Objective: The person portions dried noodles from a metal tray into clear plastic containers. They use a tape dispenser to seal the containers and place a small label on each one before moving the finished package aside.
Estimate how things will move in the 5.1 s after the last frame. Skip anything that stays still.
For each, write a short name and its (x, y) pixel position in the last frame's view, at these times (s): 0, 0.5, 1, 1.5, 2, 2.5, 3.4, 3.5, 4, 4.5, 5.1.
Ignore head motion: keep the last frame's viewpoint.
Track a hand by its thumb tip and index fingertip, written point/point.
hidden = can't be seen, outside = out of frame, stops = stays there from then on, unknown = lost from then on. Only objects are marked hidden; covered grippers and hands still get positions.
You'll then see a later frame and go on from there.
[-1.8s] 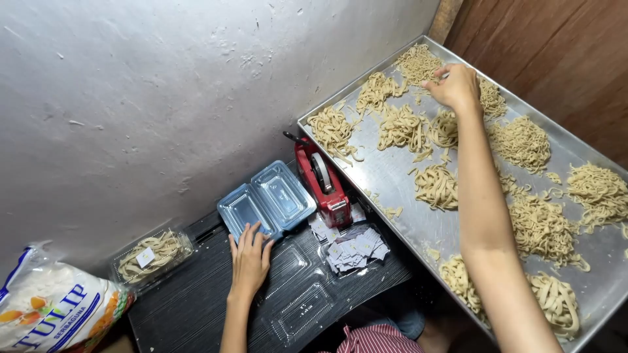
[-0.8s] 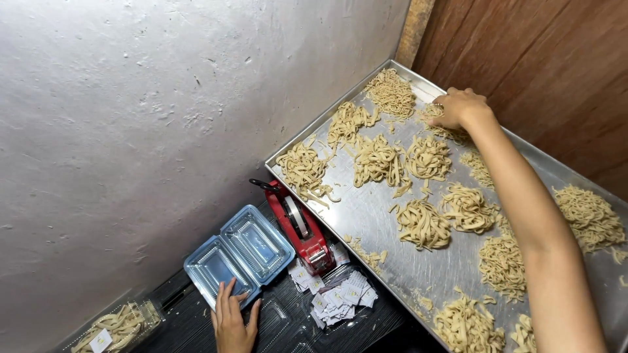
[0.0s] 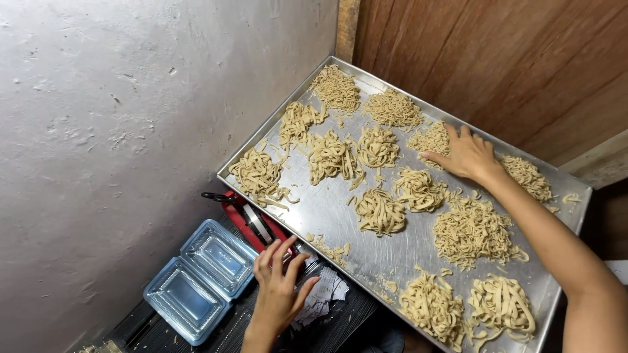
pile of thin dried noodles: (440, 145) (438, 145) (441, 139) (453, 138) (334, 233) (327, 237) (308, 267) stops
pinch of thin dried noodles: hidden hidden hidden hidden hidden hidden (332, 208) (329, 211) (334, 208) (304, 260) (245, 332)
left hand: (320, 280)/(307, 255) (345, 286)/(337, 257) (345, 287)/(336, 259) (343, 286)/(336, 259) (329, 291)/(319, 265) (319, 302)/(310, 276) outside outside outside (291, 352)/(255, 338) (262, 347)/(241, 340)
right hand: (422, 154)/(447, 122) (415, 149)/(433, 127) (430, 141)/(434, 130) (443, 126)/(435, 123) (319, 231)/(320, 206) (333, 233)/(322, 221) (329, 219)/(324, 213) (327, 222)/(322, 215) (330, 219)/(326, 211) (304, 273)/(294, 266) (240, 350)/(238, 340)

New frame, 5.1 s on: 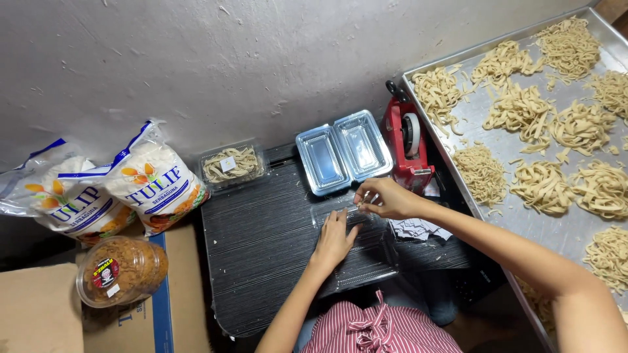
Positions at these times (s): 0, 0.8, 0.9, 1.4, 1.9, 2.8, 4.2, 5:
pinch of thin dried noodles: hidden hidden hidden hidden hidden (507, 165) (337, 210) (341, 215)
left hand: (360, 226)/(343, 213) (354, 217)/(356, 212) (346, 215)/(351, 210) (353, 226)/(358, 217) (358, 228)/(359, 218) (362, 221)/(361, 216) (329, 207)/(328, 203) (332, 215)/(332, 216)
right hand: (360, 209)/(361, 203) (365, 208)/(360, 204) (365, 207)/(360, 204) (447, 150)/(443, 143) (453, 172)/(465, 150) (502, 170)/(513, 157) (340, 208)/(337, 200) (351, 221)/(345, 213)

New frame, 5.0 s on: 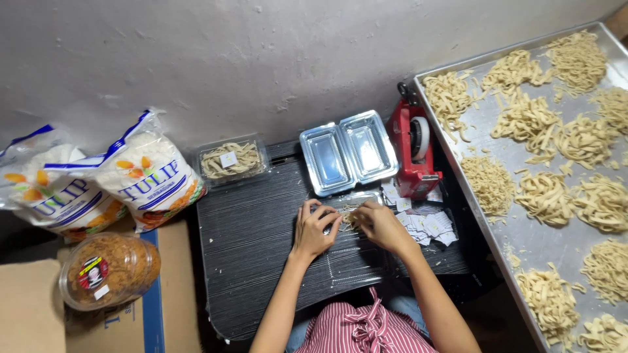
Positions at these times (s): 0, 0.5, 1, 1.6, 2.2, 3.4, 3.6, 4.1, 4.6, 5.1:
pinch of thin dried noodles: hidden hidden (522, 184) (466, 186) (340, 214) (350, 220) hidden hidden hidden hidden
pinch of thin dried noodles: hidden hidden hidden hidden hidden hidden hidden hidden (498, 179) (542, 173)
left hand: (339, 217)/(338, 218) (342, 217)/(340, 220) (343, 218)/(340, 217) (344, 219)/(342, 213) (336, 214)/(337, 206) (345, 230)/(345, 223) (344, 228)/(343, 218) stops
right hand: (359, 225)/(353, 217) (477, 186)/(493, 170) (517, 181)/(517, 176) (470, 181)/(472, 172) (335, 214)/(335, 203) (371, 224)/(356, 225) (374, 220)/(359, 217) (470, 184)/(495, 161) (488, 181)/(492, 174) (538, 175)/(551, 165)

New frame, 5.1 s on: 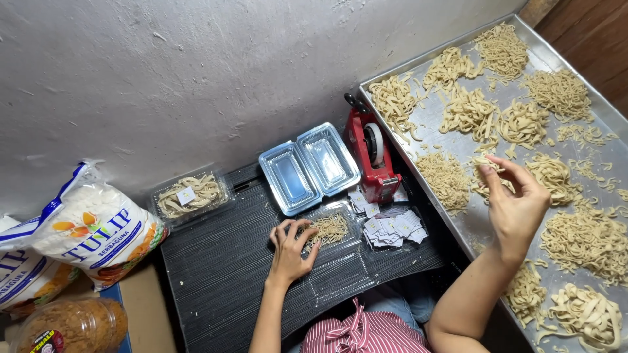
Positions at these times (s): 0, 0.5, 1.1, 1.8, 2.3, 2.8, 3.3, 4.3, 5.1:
pinch of thin dried noodles: (486, 164) (347, 216) (309, 232) (310, 236) hidden hidden hidden hidden hidden
pinch of thin dried noodles: hidden hidden hidden hidden hidden hidden (448, 188) (452, 178) (314, 235)
left hand: (319, 244)/(317, 232) (308, 234)/(309, 230) (310, 235)/(306, 225) (307, 233)/(307, 231) (307, 236)/(309, 234) (313, 240)/(312, 235) (312, 236)/(311, 235) (310, 239)/(308, 237) (315, 240)/(313, 229)
right hand: (482, 166)/(492, 155) (350, 220)/(345, 210) (310, 239)/(306, 226) (322, 232)/(310, 230) (335, 236)/(330, 223) (432, 186)/(452, 170) (438, 194)/(447, 179) (445, 179)/(451, 170) (315, 242)/(314, 231)

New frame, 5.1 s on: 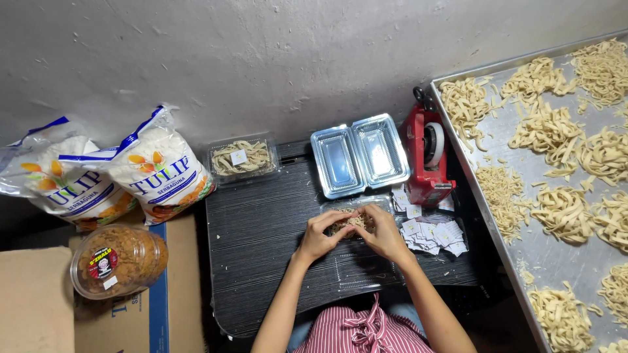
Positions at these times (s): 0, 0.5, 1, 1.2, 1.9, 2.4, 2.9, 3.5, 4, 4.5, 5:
pinch of thin dried noodles: hidden hidden hidden hidden hidden (504, 212) (523, 205) (372, 211) (349, 214) stops
left hand: (354, 227)/(355, 214) (348, 220)/(349, 218) (358, 236)/(351, 226) (348, 227)/(345, 224) (354, 231)/(352, 228) (352, 229)/(351, 226) (352, 229)/(351, 226) (347, 225)/(350, 217) (352, 227)/(350, 205) (347, 217)/(345, 215) (350, 222)/(351, 208)
right hand: (352, 229)/(353, 218) (354, 222)/(349, 213) (360, 234)/(357, 223) (364, 228)/(362, 220) (494, 214)/(532, 208) (491, 205)/(509, 199) (512, 201)/(528, 196) (366, 217)/(369, 203) (347, 216)/(346, 205) (352, 219)/(350, 208) (356, 220)/(352, 205)

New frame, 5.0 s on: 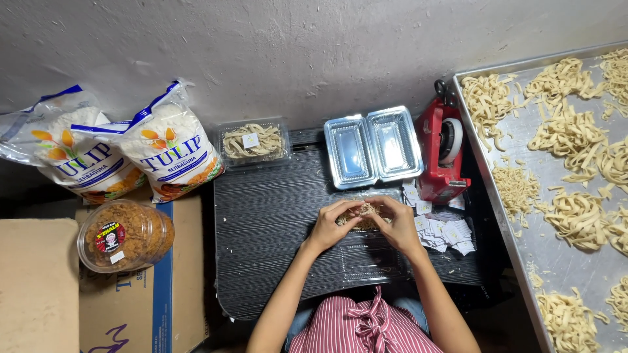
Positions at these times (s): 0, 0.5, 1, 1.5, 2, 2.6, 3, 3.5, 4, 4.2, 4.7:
pinch of thin dried noodles: hidden hidden hidden hidden (517, 195) (549, 189) (420, 203) (365, 214) (364, 217) hidden hidden
left hand: (361, 217)/(363, 203) (363, 217)/(365, 209) (369, 230)/(366, 209) (369, 232)/(368, 213) (366, 228)/(367, 215) (367, 231)/(368, 214) (362, 221)/(363, 212) (358, 217)/(362, 209) (362, 224)/(361, 212) (357, 217)/(358, 214) (362, 219)/(360, 210)
right hand: (367, 214)/(365, 200) (372, 210)/(369, 202) (461, 192)/(460, 194) (496, 191)/(513, 179) (507, 194)/(518, 191) (544, 189)/(551, 184) (420, 206)/(420, 193) (363, 219)/(359, 213) (366, 229)/(365, 209) (376, 216)/(371, 210) (514, 218)/(528, 217)

